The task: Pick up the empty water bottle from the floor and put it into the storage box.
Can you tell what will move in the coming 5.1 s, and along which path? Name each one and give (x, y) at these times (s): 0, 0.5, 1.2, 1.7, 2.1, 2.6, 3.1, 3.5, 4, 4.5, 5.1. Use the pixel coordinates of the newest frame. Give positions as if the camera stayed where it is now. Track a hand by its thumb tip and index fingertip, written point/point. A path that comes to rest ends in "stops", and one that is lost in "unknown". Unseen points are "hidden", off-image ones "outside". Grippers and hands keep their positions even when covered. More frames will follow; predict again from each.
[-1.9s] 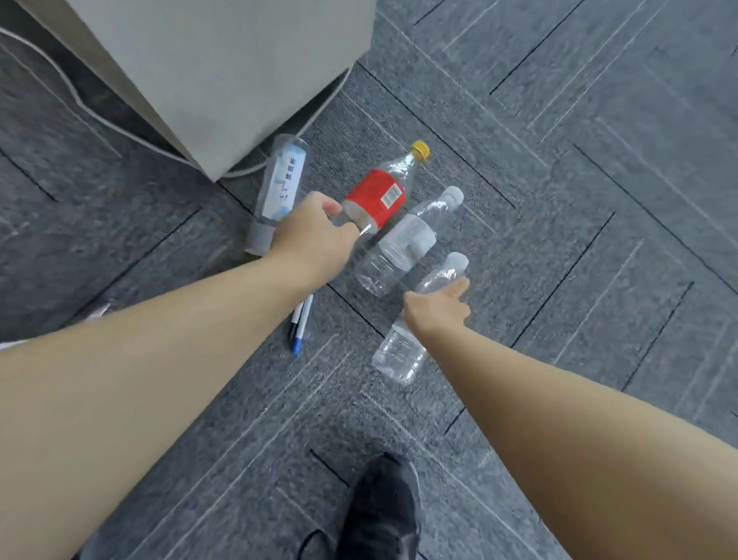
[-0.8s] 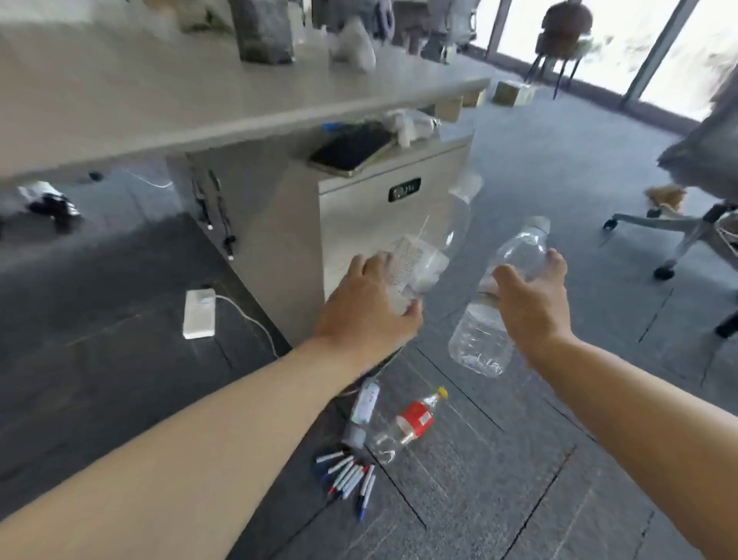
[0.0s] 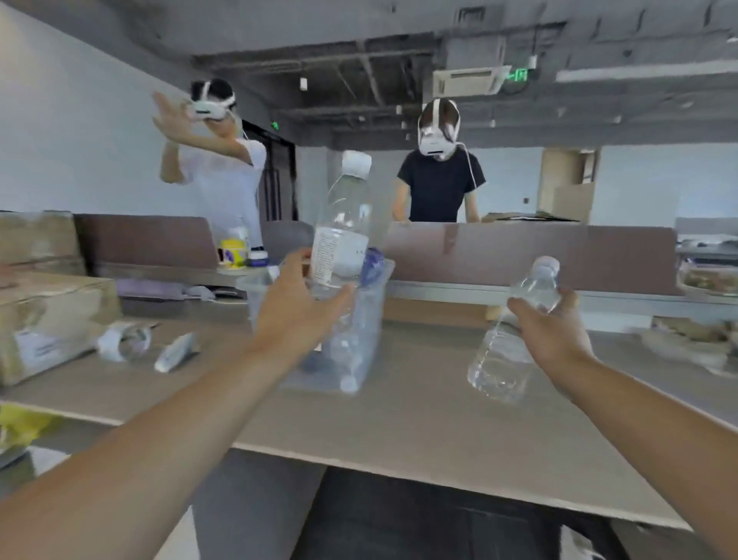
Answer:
clear water bottle with white cap and label: (341, 237) (246, 189) (276, 120) (307, 202) (309, 246) (299, 249) (299, 249) (299, 249) hidden hidden hidden
clear water bottle with white cap and label: (514, 333) (398, 246) (361, 131) (345, 139) (351, 181) (331, 234) stops
left hand: (353, 283)/(323, 248) (259, 225)/(226, 197) (285, 129)/(277, 122) (310, 207)/(306, 213) (313, 249)/(299, 254) (296, 216)/(292, 224) (344, 177)/(349, 177) (499, 188)/(503, 193) outside outside outside
right hand: (518, 300)/(546, 289) (408, 220)/(437, 215) (384, 140)/(378, 139) (356, 156)/(378, 148) (354, 198)/(374, 193) (351, 233)/(347, 227) (394, 211)/(395, 207) (578, 227)/(585, 225) outside outside outside

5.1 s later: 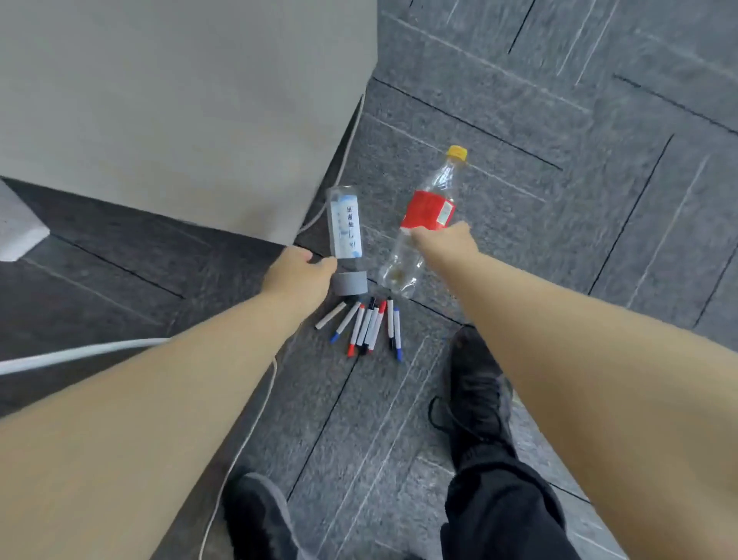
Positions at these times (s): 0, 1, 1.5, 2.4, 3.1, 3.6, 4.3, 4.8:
bottle with red label and yellow cap: (424, 221) (725, 127) hidden hidden hidden hidden hidden hidden
clear cylindrical bottle with grey lid: (346, 239) (439, 146) hidden hidden hidden hidden hidden hidden
left hand: (333, 258)/(324, 265) (494, 203)/(412, 165) unknown
right hand: (409, 227)/(445, 234) (665, 148)/(675, 149) unknown

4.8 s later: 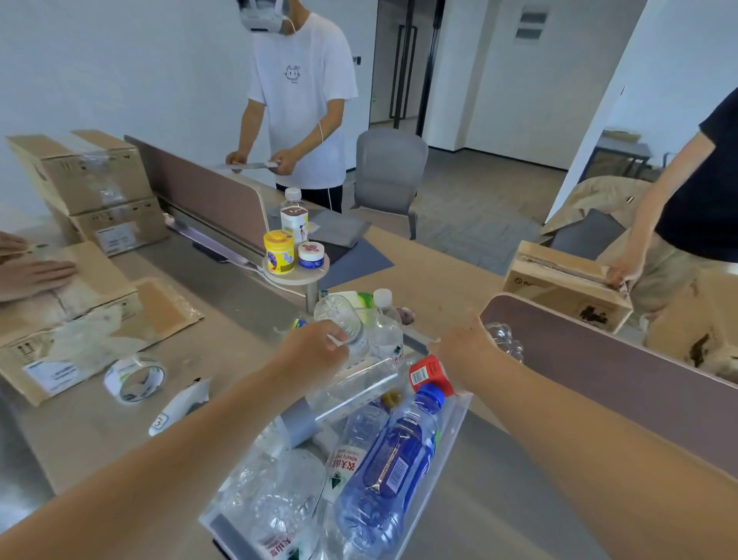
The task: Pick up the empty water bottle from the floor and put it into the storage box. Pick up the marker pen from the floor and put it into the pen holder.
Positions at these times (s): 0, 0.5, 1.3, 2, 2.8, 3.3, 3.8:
bottle with red label and yellow cap: (445, 368) (447, 373) (442, 400) hidden hidden hidden hidden
left hand: (339, 342)/(348, 335) (372, 339)/(380, 330) outside unknown
right hand: (452, 368)/(444, 348) (462, 368)/(458, 341) outside unknown

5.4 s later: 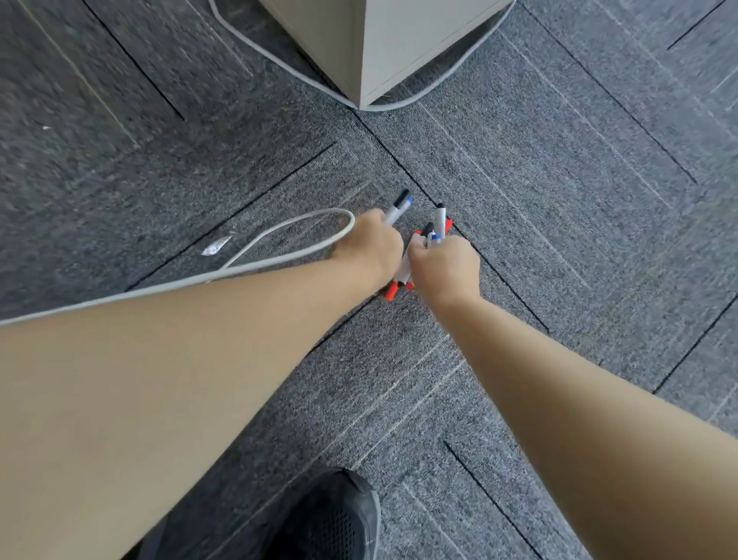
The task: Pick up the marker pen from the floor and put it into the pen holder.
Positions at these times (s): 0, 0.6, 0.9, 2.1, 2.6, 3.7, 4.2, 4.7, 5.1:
small bunch of marker pens: (390, 217) (424, 257) (433, 85) hidden hidden hidden hidden hidden hidden
large bunch of marker pens: (432, 245) (528, 236) outside hidden hidden hidden hidden hidden hidden
left hand: (385, 219)/(380, 227) (419, 263)/(399, 255) (431, 61)/(415, 130) unknown
right hand: (420, 232)/(420, 256) (504, 226)/(511, 236) (681, 108)/outside unknown

